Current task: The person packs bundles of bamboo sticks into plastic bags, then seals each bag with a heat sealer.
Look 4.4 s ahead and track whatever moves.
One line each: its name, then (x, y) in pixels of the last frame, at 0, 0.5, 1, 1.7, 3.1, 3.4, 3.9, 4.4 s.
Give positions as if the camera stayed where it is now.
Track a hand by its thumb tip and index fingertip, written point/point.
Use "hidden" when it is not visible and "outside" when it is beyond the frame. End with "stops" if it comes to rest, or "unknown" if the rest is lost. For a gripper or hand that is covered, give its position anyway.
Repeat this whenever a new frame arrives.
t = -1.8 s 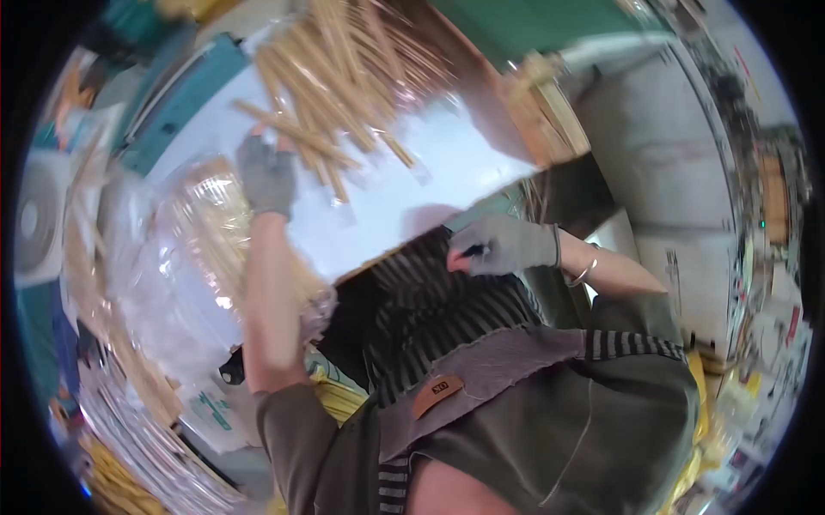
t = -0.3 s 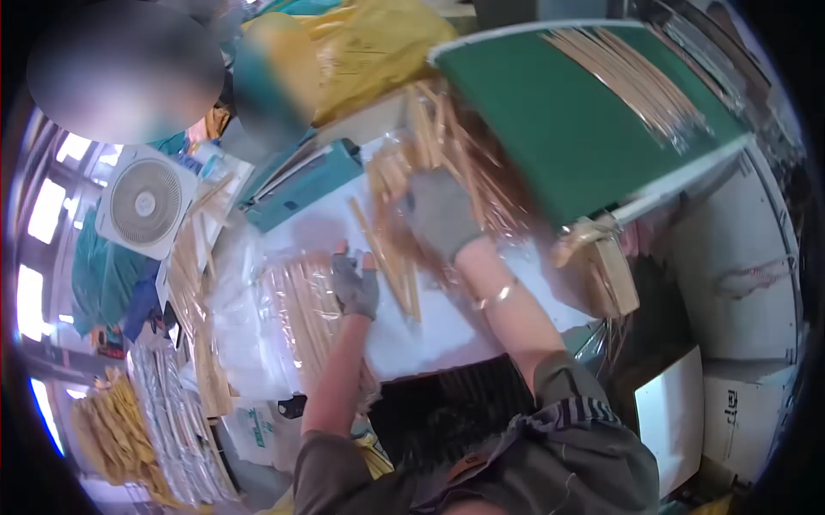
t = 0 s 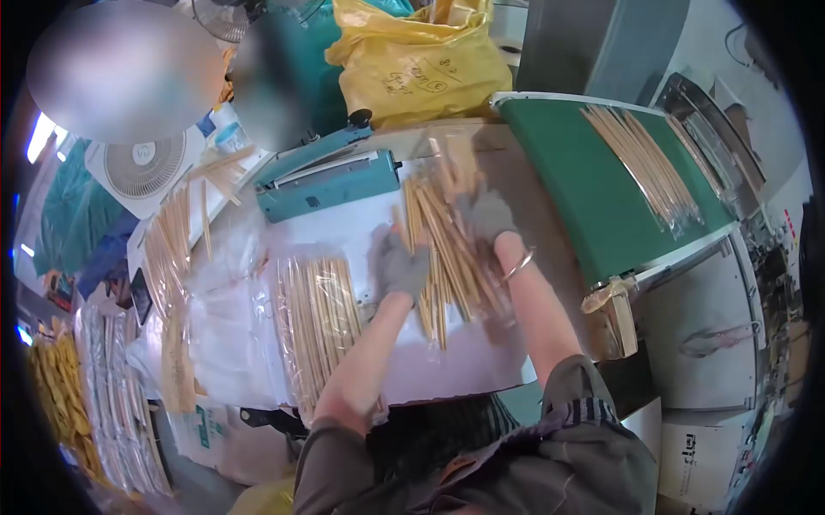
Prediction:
bundle of wrapped bamboo sticks: (447, 251) (434, 342) (427, 223) (414, 434) (432, 413) hidden hidden hidden
clear plastic bag for sticks: (320, 328) (320, 328) (320, 328) (320, 328) (394, 381) (337, 273) (334, 377) (343, 306)
teal heat sealer: (327, 178) (327, 178) (327, 178) (327, 178) (327, 178) (327, 178) (327, 178) (295, 179)
left hand: (424, 239)/(397, 226) (428, 323)/(412, 298) (460, 329)/(410, 242) (395, 421)/(395, 400) (361, 421)/(341, 419) (206, 316)/(205, 317) (206, 419)/(206, 436) (295, 260)/(309, 244)
right hand: (458, 195)/(488, 176) (444, 343)/(448, 303) (433, 355)/(422, 234) (417, 452)/(383, 413) (401, 440)/(398, 438) (356, 198)/(353, 197) (299, 443)/(274, 398) (306, 137)/(316, 124)

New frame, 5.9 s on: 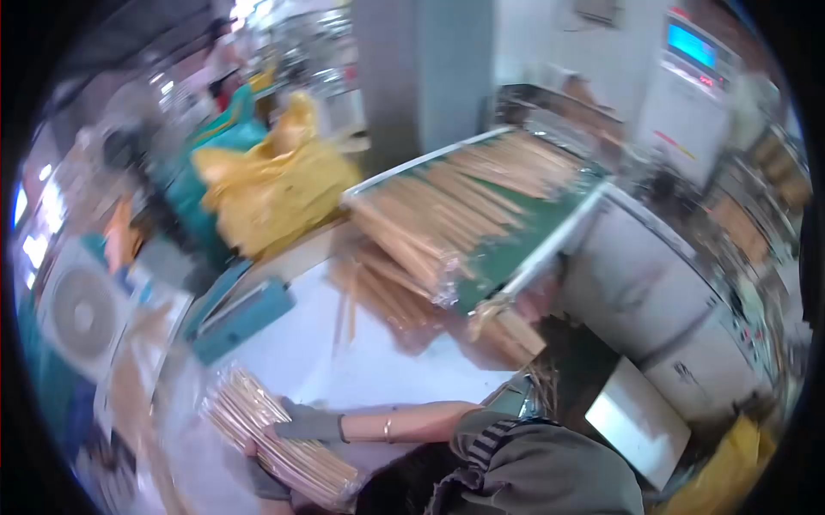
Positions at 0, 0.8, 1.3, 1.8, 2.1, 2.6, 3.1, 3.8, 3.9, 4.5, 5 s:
bundle of wrapped bamboo sticks: (387, 296) (387, 296) (387, 296) (387, 296) (387, 296) (387, 296) (349, 310) (367, 425) (320, 391) (345, 473) outside

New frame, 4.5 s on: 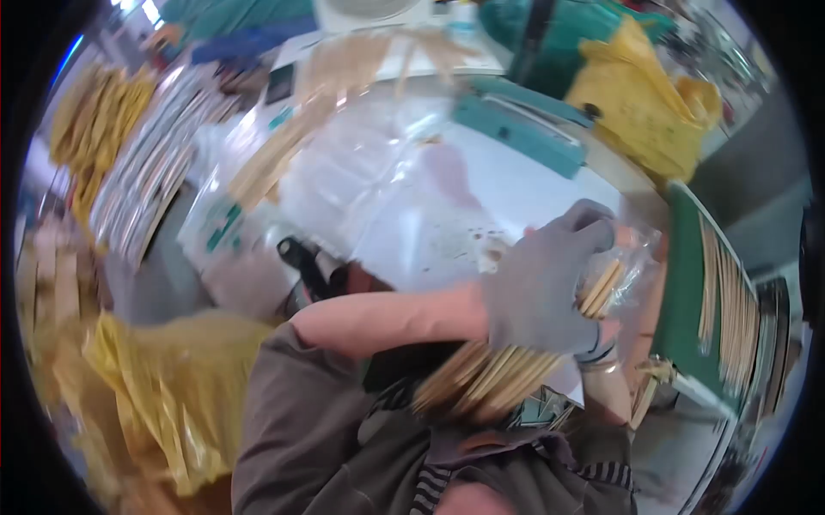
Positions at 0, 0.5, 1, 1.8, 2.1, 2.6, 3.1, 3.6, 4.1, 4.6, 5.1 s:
bundle of wrapped bamboo sticks: (528, 341) (371, 332) (357, 329) (442, 349) (440, 346) (472, 349) (502, 324) (495, 280) (456, 217) stops
clear plastic bag for sticks: hidden (340, 191) (348, 187) (403, 206) (458, 218) (493, 207) (512, 267) (502, 260) (456, 211) stops
left hand: (599, 323)/(615, 262) (357, 270)/(364, 261) (335, 262)/(343, 256) (487, 278)/(492, 282) (482, 270)/(485, 269) (548, 288)/(539, 276) (503, 345)/(497, 318) (471, 309)/(502, 324) outside (632, 290)/(627, 291) (608, 255)/(607, 251)
right hand: (567, 330)/(576, 253) (311, 169)/(328, 165) (338, 228)/(344, 235) (522, 276)/(511, 278) (540, 283)/(527, 285) (551, 280)/(540, 273) (524, 337)/(515, 339) (512, 353)/(515, 351) (536, 374)/(544, 366) (676, 392)/(666, 396) (741, 338)/(742, 344)

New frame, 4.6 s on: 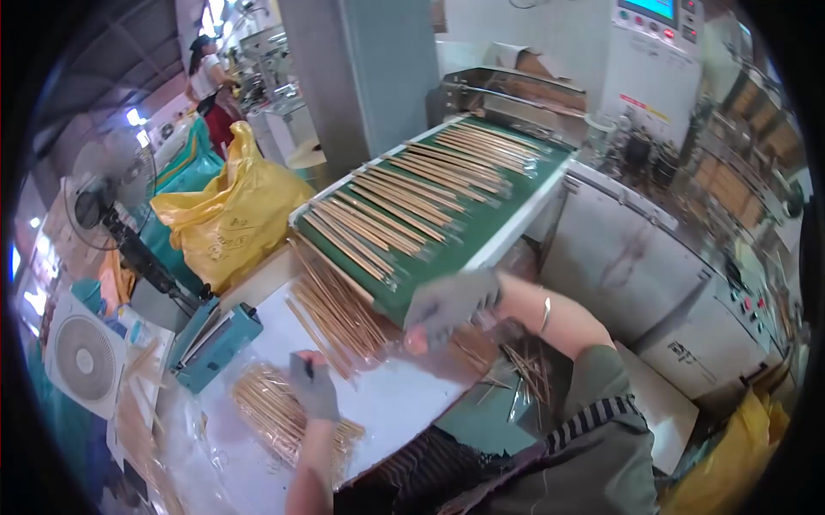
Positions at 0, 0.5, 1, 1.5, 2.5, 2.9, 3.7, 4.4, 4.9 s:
clear plastic bag for sticks: (286, 418) (286, 418) (286, 418) (286, 418) (286, 418) (286, 418) (286, 418) (286, 418) (297, 439)
bundle of wrapped bamboo sticks: (335, 315) (335, 315) (335, 315) (315, 351) (321, 349) (349, 434) (286, 373) (356, 506) (372, 508)
left hand: (318, 353)/(318, 358) (314, 336)/(309, 337) (294, 345)/(290, 344) (281, 370)/(264, 358) (292, 341)/(281, 346) (323, 423)/(332, 412) (257, 382)/(216, 362) (264, 491)/(255, 475) outside
right hand: (420, 341)/(427, 349) (488, 146)/(497, 143) (368, 223)/(367, 218) (306, 313)/(310, 287) (296, 328)/(315, 292) (311, 432)/(314, 431) (265, 412)/(246, 360) (271, 466)/(260, 449) (332, 512)/(334, 506)

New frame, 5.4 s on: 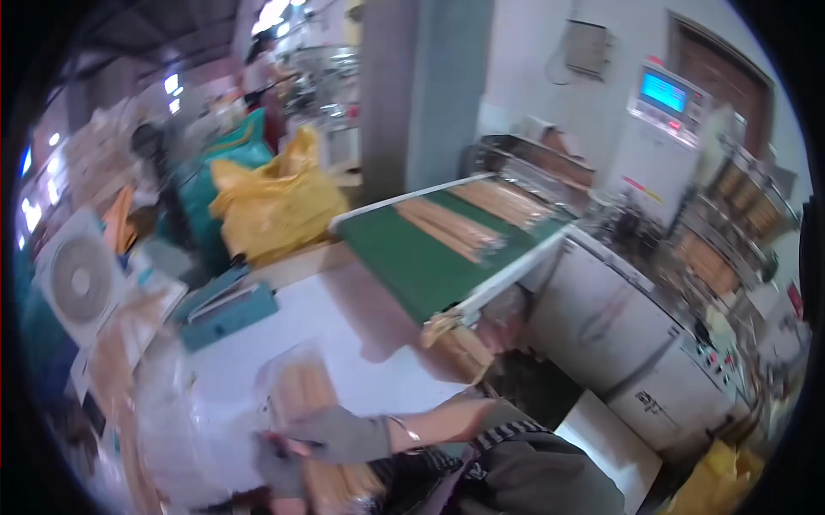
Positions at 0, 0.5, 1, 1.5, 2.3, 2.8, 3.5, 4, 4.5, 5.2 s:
clear plastic bag for sticks: (316, 425) (227, 352) (244, 404) (271, 380) (256, 364) (248, 394) hidden hidden outside (275, 382)
left hand: (277, 438)/(279, 438) (122, 337)/(117, 343) (168, 392)/(151, 370) (229, 336)/(235, 328) (195, 357)/(214, 351) (233, 404)/(217, 399) unknown
right hand: (302, 446)/(292, 439) (249, 263)/(241, 271) (233, 369)/(228, 351) (227, 271)/(230, 264) (230, 270)/(242, 269) (255, 393)/(246, 393) unknown

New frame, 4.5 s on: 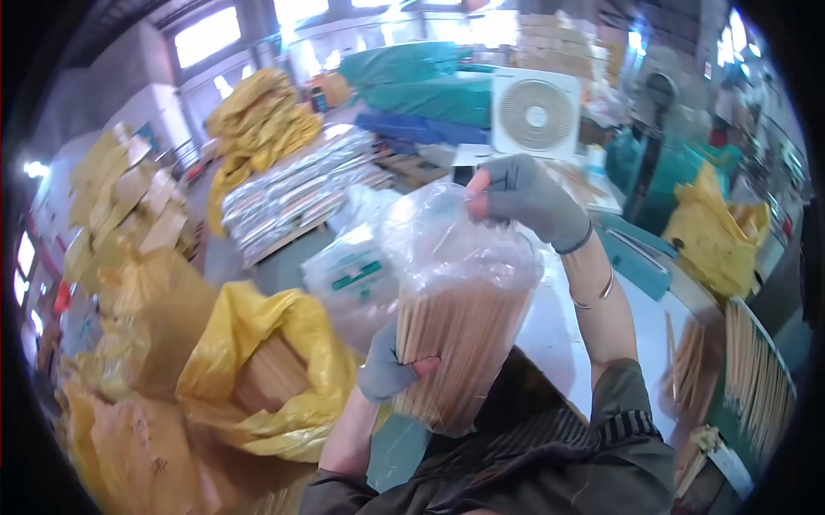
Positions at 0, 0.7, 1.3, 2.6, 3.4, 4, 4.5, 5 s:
clear plastic bag for sticks: (458, 315) (613, 329) (616, 310) (286, 390) hidden hidden hidden hidden
teal heat sealer: (638, 255) (619, 248) (623, 246) (619, 257) stops
large yellow plastic sack: (271, 373) (271, 373) (271, 373) (277, 382) (279, 384) (289, 349) (281, 362) (325, 336)
left hand: (437, 365)/(429, 317) (617, 293)/(623, 295) (617, 264)/(624, 271) (237, 383)/(242, 381) (217, 415)/(210, 421) (198, 362)/(200, 359) (278, 385)/(268, 368) (488, 346)/(491, 332)
right hand: (475, 213)/(463, 199) (666, 242)/(674, 241) (661, 236)/(666, 247) (289, 347)/(287, 320) (288, 304)/(286, 302) (348, 231)/(346, 236) (313, 242)/(301, 248) (523, 238)/(526, 245)

